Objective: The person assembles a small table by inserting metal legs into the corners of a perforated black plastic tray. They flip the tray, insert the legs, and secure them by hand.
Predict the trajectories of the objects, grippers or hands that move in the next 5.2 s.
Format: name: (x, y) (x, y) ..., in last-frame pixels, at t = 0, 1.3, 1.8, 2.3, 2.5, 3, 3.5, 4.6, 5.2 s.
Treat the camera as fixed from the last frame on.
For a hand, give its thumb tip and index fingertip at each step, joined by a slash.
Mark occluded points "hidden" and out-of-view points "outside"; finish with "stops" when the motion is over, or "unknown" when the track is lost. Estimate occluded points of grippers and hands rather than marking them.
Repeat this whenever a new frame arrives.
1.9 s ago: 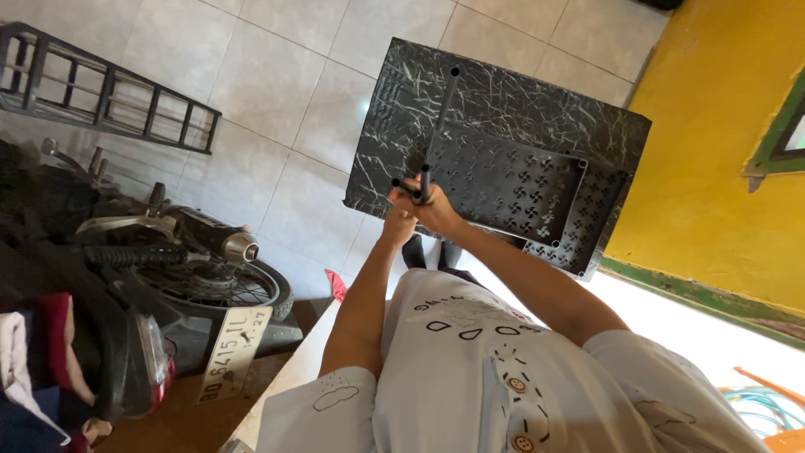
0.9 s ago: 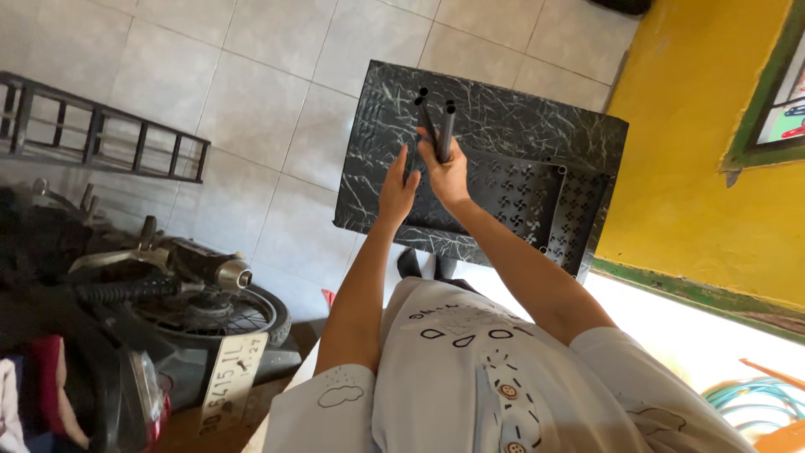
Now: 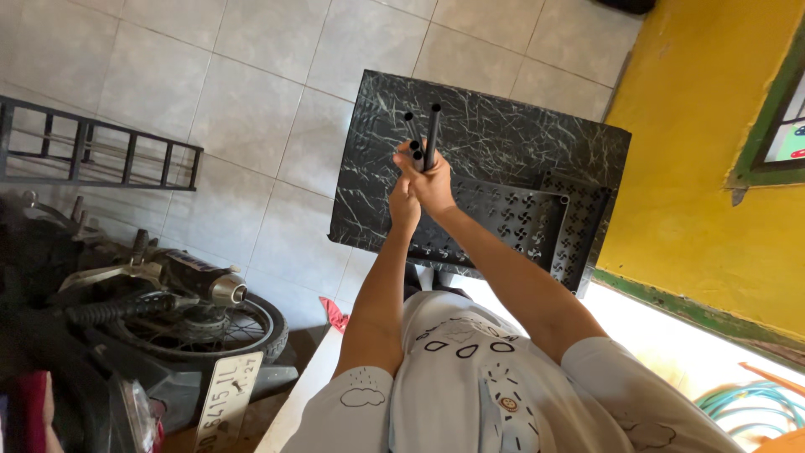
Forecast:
bunch of black tube legs: (424, 141) (446, 137) (438, 142) (438, 152) (459, 152) (500, 184) (597, 214) (564, 250) (564, 244)
perforated black plastic tray: (491, 224) (491, 233) (493, 231) (483, 211) (480, 211) (460, 211) (470, 219) stops
left hand: (417, 179)/(416, 168) (418, 178)/(420, 168) (418, 178)/(418, 167) (407, 175)/(406, 156) (401, 166)/(405, 151) (397, 164)/(387, 148) (515, 217)/(516, 197) (540, 232)/(541, 236) (541, 233)/(531, 231)
right hand: (396, 161)/(402, 159) (406, 160)/(404, 153) (400, 154)/(415, 169) (403, 180)/(417, 181) (419, 179)/(435, 186) (456, 183)/(459, 191) (543, 205)/(549, 210) (540, 250)/(545, 244) (556, 250)/(567, 239)

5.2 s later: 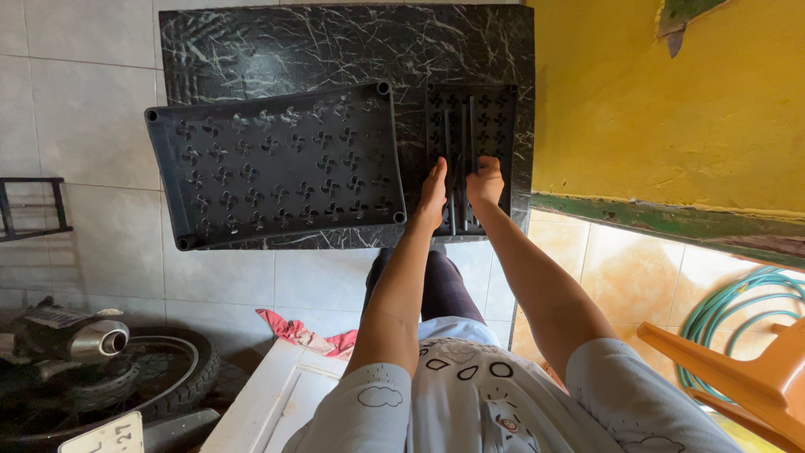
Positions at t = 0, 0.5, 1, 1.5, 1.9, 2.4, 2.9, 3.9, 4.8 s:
left hand: (441, 160)/(440, 163) (418, 190)/(416, 189) (405, 205)/(406, 203) (378, 231)/(385, 224) (327, 240)/(337, 233) (393, 234)/(395, 215) (401, 228)/(402, 223) (398, 228)/(400, 229) (368, 201)/(384, 196)
right hand: (471, 176)/(481, 158) (476, 190)/(479, 173) (448, 207)/(449, 188) (416, 152)/(412, 151) (405, 166)/(413, 161) (389, 203)/(397, 190) (381, 214)/(394, 219) (369, 230)/(389, 243) (363, 221)/(373, 227)

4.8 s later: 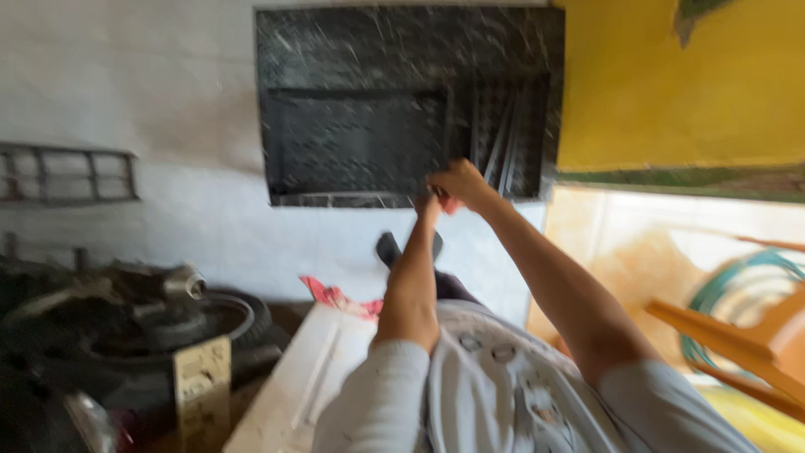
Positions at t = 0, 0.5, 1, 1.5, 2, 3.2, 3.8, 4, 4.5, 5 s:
perforated black plastic tray: (358, 141) (361, 163) (364, 167) (362, 166) (366, 174) (357, 175) (350, 176) (349, 174) (348, 145) (350, 157)
left hand: (431, 178)/(442, 175) (455, 197)/(449, 197) (434, 190)/(433, 180) (429, 154)/(433, 144) (426, 150)/(432, 141) (440, 214)/(434, 217) (442, 111)/(433, 110) (441, 120)/(438, 122) (467, 124)/(458, 126) (468, 123)/(451, 116)
right hand: (436, 188)/(442, 194) (439, 193)/(456, 216) (445, 108)/(453, 115) (441, 100)/(435, 108) (428, 105)/(437, 114) (441, 118)/(430, 123) (435, 116)/(427, 117) (408, 116)/(405, 121) (398, 112)/(395, 114) (417, 102)/(413, 104)

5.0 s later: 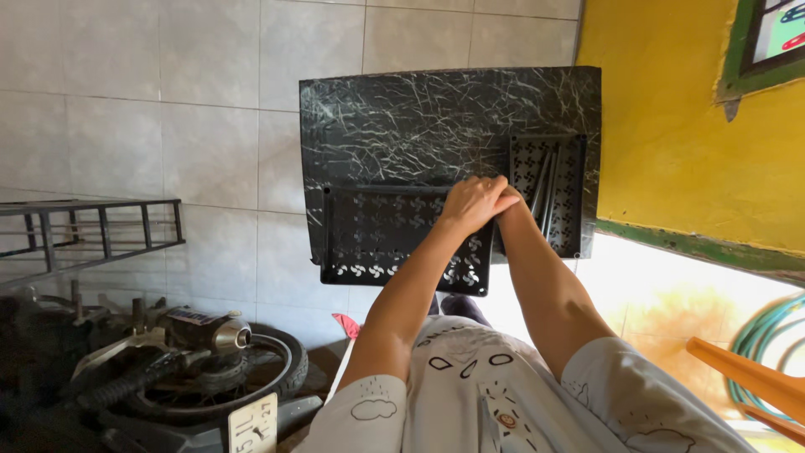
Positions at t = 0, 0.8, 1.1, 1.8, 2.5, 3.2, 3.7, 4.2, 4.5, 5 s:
perforated black plastic tray: (405, 237) (421, 233) (426, 235) (421, 246) (432, 240) (440, 242) (429, 252) (432, 238) (437, 218) (431, 209)
left hand: (515, 197)/(497, 187) (325, 183)/(333, 187) (340, 190)/(357, 197) (353, 189)/(368, 196) (361, 190)/(361, 187) (361, 188)/(367, 189) (357, 180)/(366, 185) (349, 179)/(367, 186) (332, 189)/(339, 190) (357, 203)/(359, 190)
right hand: (462, 171)/(456, 171) (525, 135)/(531, 131) (356, 183)/(363, 170) (333, 194)/(349, 191) (345, 201)/(354, 200) (346, 201)/(366, 208) (346, 209)/(343, 196) (336, 197)/(355, 184) (339, 156)/(351, 155) (322, 135)/(354, 135)

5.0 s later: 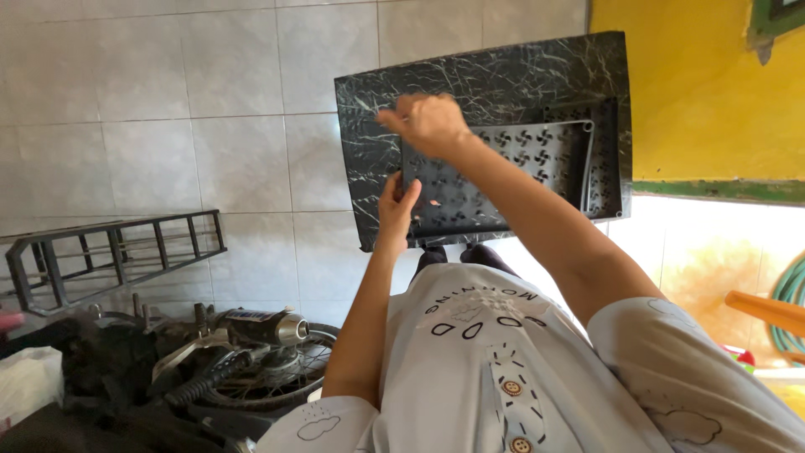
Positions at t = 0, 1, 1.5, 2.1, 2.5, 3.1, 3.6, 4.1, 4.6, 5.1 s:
perforated black plastic tray: (497, 176) (601, 159) (626, 166) (589, 173) (581, 174) (590, 185) stops
left hand: (418, 182)/(413, 171) (519, 150)/(510, 136) (603, 193)/(584, 176) (565, 187)/(541, 182) (561, 186)/(532, 181) (566, 222)/(550, 211) (519, 222)/(521, 219) (508, 222)/(512, 223) (504, 213)/(513, 216) (497, 216)/(500, 218)
right hand: (382, 119)/(407, 118) (670, 178)/(667, 166) (659, 192)/(655, 187) (624, 200)/(625, 185) (613, 207)/(614, 191) (583, 194)/(581, 191) (537, 216)/(534, 217) (526, 232)/(524, 225) (512, 218)/(513, 219) (514, 223)/(504, 222)

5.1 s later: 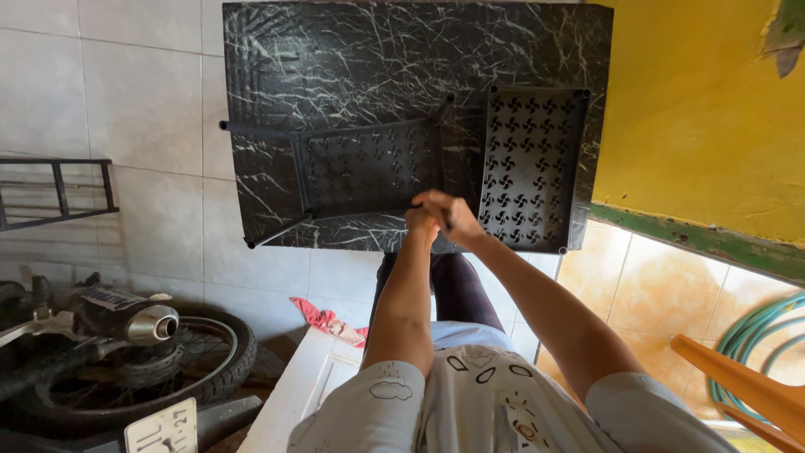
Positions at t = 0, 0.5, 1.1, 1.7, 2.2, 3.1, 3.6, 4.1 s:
bunch of black tube legs: (443, 218) (448, 217) (445, 153) (459, 120) (426, 110) (293, 204) (285, 208) (245, 215)
left hand: (431, 196)/(436, 200) (438, 200)/(440, 202) (431, 184)/(427, 185) (453, 175)/(439, 136) (451, 177)/(436, 144) (307, 206)/(292, 200) (308, 201)/(299, 194) (314, 209)/(308, 205)
right hand: (429, 203)/(419, 201) (428, 201)/(419, 200) (450, 148)/(461, 114) (434, 108)/(438, 125) (411, 117)/(404, 112) (305, 206)/(287, 193) (276, 218)/(270, 203) (249, 233)/(237, 225)

